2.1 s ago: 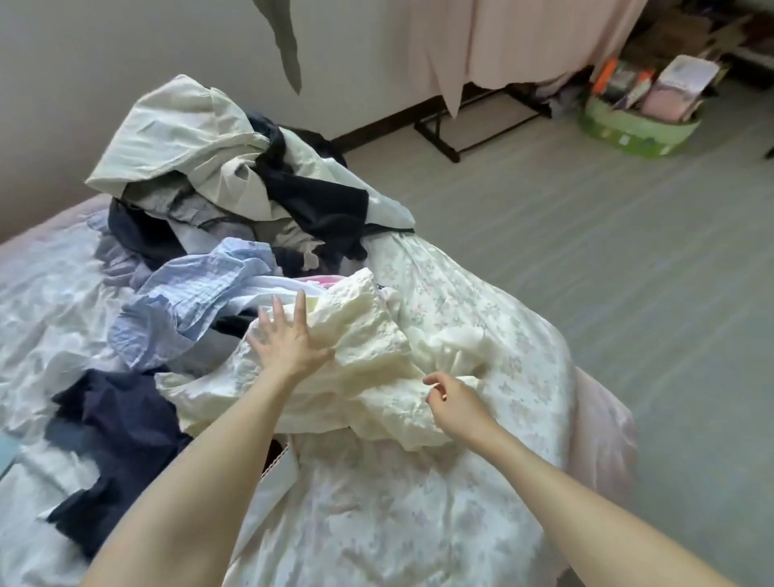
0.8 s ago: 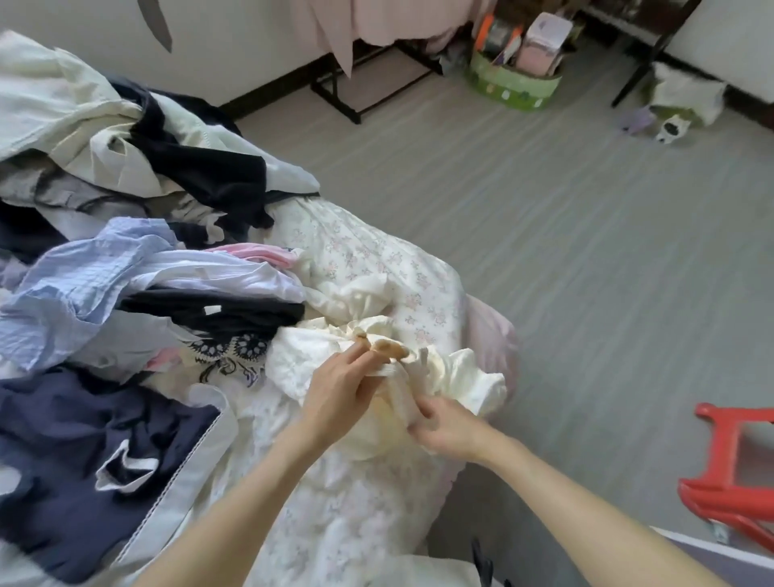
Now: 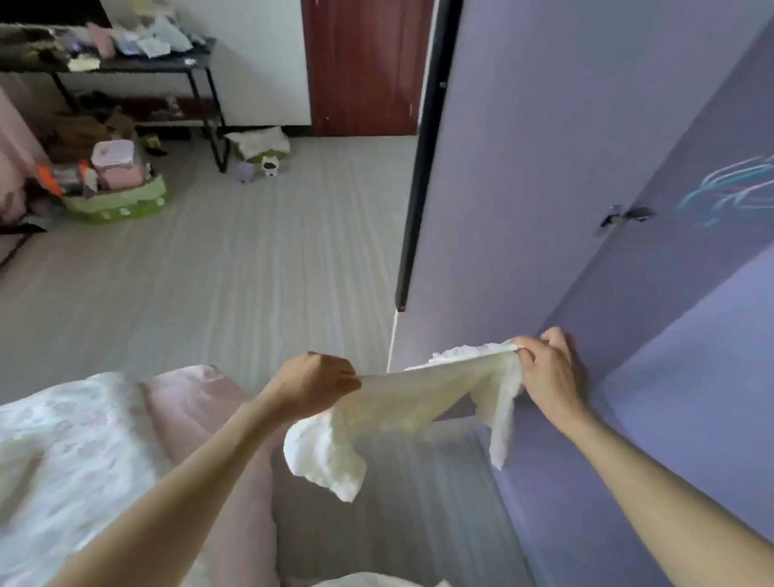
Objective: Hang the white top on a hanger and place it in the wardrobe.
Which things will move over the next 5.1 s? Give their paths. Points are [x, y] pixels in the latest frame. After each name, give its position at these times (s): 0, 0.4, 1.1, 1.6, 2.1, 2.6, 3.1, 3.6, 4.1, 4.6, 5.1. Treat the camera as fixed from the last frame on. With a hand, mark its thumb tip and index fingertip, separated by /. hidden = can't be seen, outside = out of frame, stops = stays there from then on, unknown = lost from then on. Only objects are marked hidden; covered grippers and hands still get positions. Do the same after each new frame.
cream-white top with brown decorations: [405, 399] [577, 410] [701, 339] [642, 276] [655, 316] [623, 388] [586, 410] [603, 355] [598, 355] [575, 343] [601, 354]
white wire hanger: hidden hidden outside outside outside outside outside [731, 332] [725, 328] [721, 314] [718, 309]
left hand: [356, 373]/[347, 381] [545, 355]/[546, 352] outside/[766, 246] [741, 211]/[754, 210] [725, 233]/[724, 235] [699, 286]/[700, 286] [672, 306]/[671, 304] [670, 253]/[677, 257] [572, 181]/[574, 188] [554, 203]/[558, 209] [616, 250]/[618, 242]
right hand: [526, 351]/[513, 348] [696, 319]/[682, 307] outside outside outside outside/[754, 440] outside/[764, 464] outside outside outside [767, 284]/[739, 312]

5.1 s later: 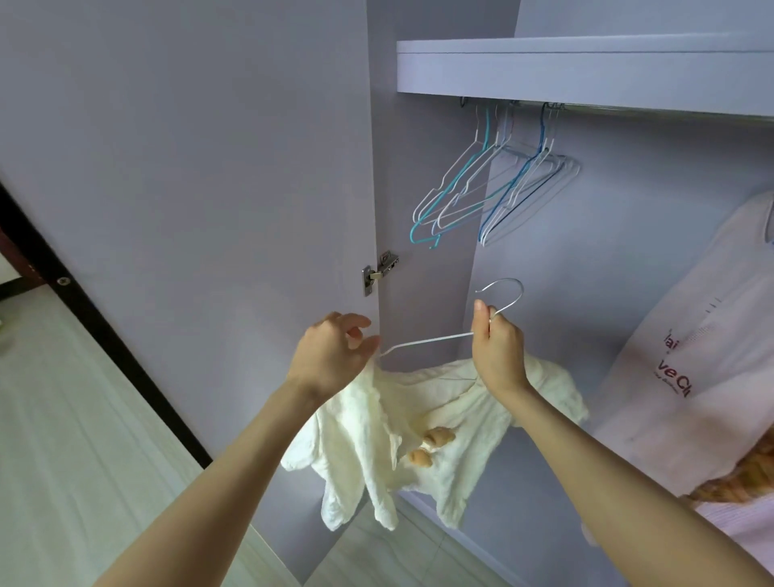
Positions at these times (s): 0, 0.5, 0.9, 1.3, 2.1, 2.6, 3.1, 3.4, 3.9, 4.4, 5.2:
cream-white top with brown decorations: [417, 436] [441, 451] [444, 461] [445, 452] [411, 430] [407, 423] [493, 438] [590, 434] [664, 355] [686, 346] [693, 357]
white wire hanger: [466, 351] [485, 348] [492, 347] [487, 347] [452, 322] [430, 316] [546, 316] [655, 281] [769, 204] outside hidden
left hand: [372, 335]/[371, 323] [383, 364]/[382, 360] [385, 353]/[394, 357] [402, 342]/[411, 342] [352, 328]/[361, 334] [336, 327]/[344, 335] [457, 298]/[460, 302] [551, 265]/[565, 223] [694, 175]/[753, 92] [679, 188]/[735, 105] [394, 466]/[383, 434]
right hand: [481, 303]/[480, 334] [519, 297]/[511, 325] [518, 301]/[513, 325] [508, 299]/[505, 324] [555, 360]/[551, 324] [584, 365]/[584, 341] [650, 392]/[643, 393] [749, 378]/[743, 385] outside outside [460, 484]/[445, 479]

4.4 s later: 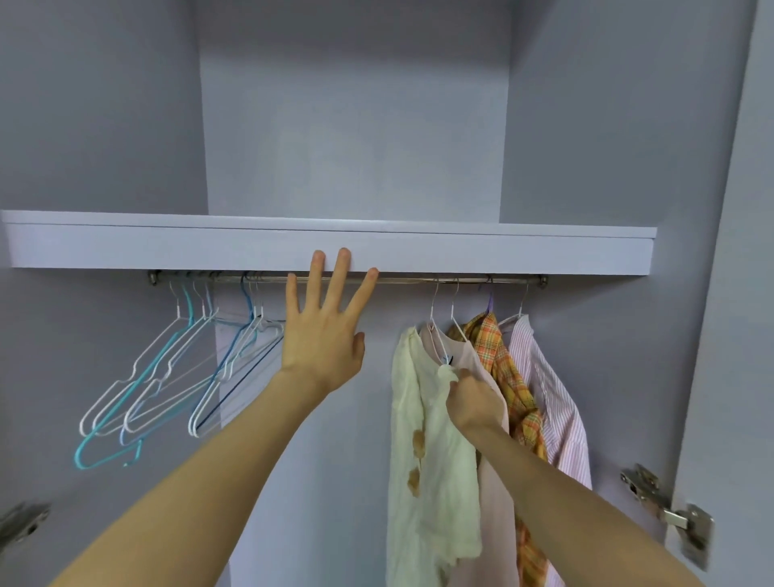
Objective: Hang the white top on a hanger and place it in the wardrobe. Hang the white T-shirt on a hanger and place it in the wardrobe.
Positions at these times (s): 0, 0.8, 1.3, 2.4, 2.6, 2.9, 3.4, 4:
cream-white top with brown decorations: [432, 466] [433, 444] stops
left hand: [364, 326]/[368, 261] outside unknown
right hand: [456, 382]/[456, 379] outside unknown

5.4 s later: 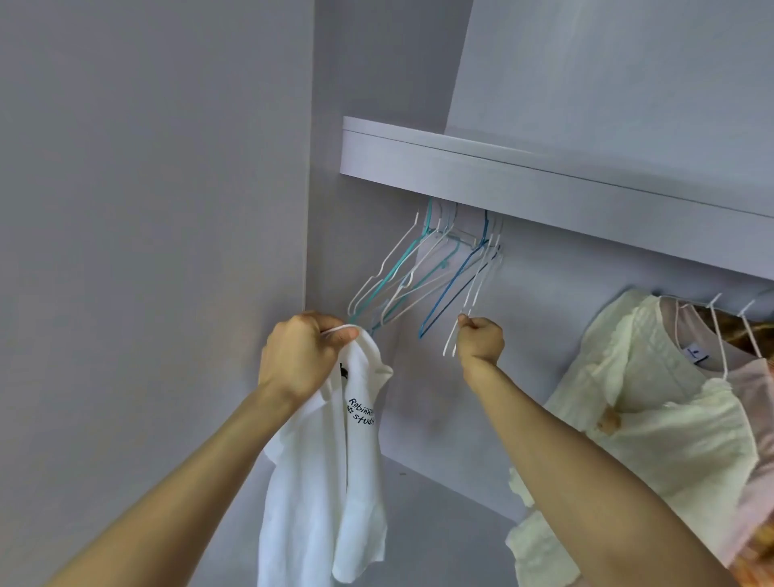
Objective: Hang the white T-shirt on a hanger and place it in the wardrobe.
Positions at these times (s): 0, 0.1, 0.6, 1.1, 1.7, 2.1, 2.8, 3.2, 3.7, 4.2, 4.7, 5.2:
white T-shirt with black prints: [327, 460] [331, 461] [363, 515] outside outside outside outside outside outside outside outside outside
white wire hanger: [475, 288] [484, 288] [535, 308] [587, 438] [563, 568] [524, 580] [425, 496] [485, 508] [454, 459] [495, 518] [526, 476] [534, 504]
left hand: [352, 323]/[352, 329] [360, 328]/[359, 334] [387, 362]/[393, 378] [408, 437]/[395, 458] [414, 505]/[392, 543] [410, 528]/[385, 558] [390, 518]/[414, 528] [215, 547]/[232, 534] [409, 435]/[436, 440] [297, 479]/[310, 483] outside/[312, 548] [371, 496]/[359, 445]
right hand: [462, 315]/[453, 332] [472, 315]/[463, 330] [512, 330]/[511, 341] [533, 530]/[538, 540] [541, 584]/[539, 572] [583, 547]/[582, 586] [477, 473]/[479, 511] [555, 444]/[533, 467] [490, 473]/[486, 497] [495, 442]/[491, 473] [554, 414]/[535, 430] [546, 432]/[533, 461]

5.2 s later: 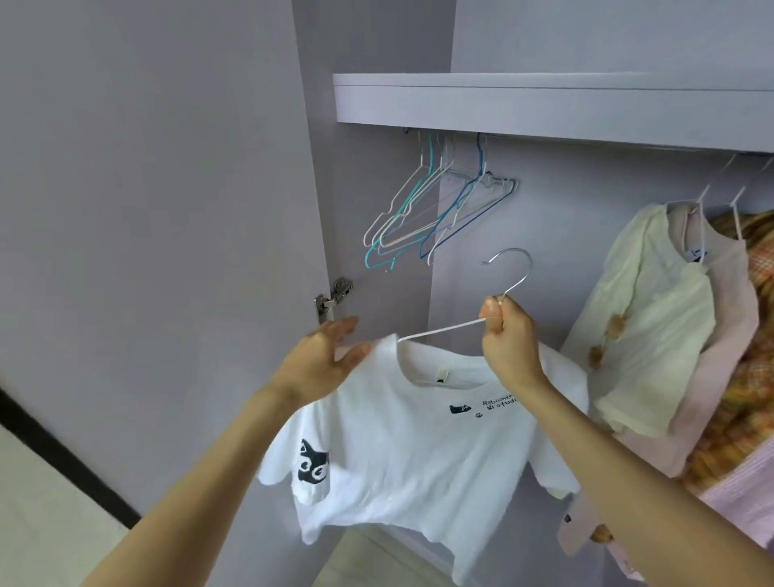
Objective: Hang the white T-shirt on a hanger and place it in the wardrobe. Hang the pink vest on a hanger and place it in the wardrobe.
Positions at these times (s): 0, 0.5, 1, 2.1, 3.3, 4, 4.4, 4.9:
white T-shirt with black prints: [411, 448] [426, 440] [413, 417] [602, 358] [592, 325] stops
white wire hanger: [472, 335] [458, 313] [427, 295] [675, 208] [639, 206] stops
left hand: [364, 342]/[358, 317] [353, 328]/[354, 332] [328, 316]/[334, 319] [547, 201]/[583, 130] [358, 454]/[343, 419] unknown
right hand: [496, 297]/[488, 321] [583, 365]/[571, 338] [590, 367]/[583, 358] [699, 287]/[694, 287] [430, 457]/[416, 447] unknown

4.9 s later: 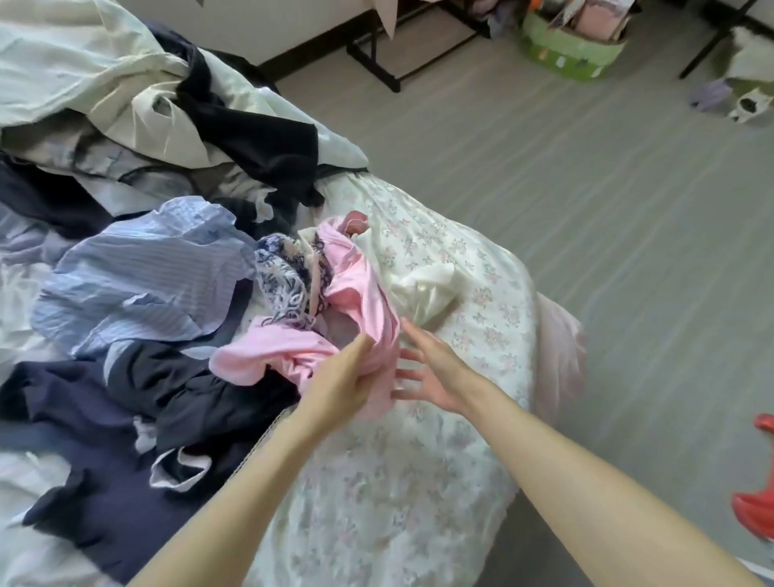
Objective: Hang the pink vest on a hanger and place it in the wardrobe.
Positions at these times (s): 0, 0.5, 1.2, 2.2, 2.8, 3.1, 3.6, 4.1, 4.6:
pink vest: [345, 333] [482, 482] outside hidden hidden hidden hidden hidden hidden
left hand: [375, 367]/[367, 362] [437, 381]/[438, 406] outside unknown
right hand: [393, 324]/[390, 334] [547, 487]/[513, 469] outside unknown

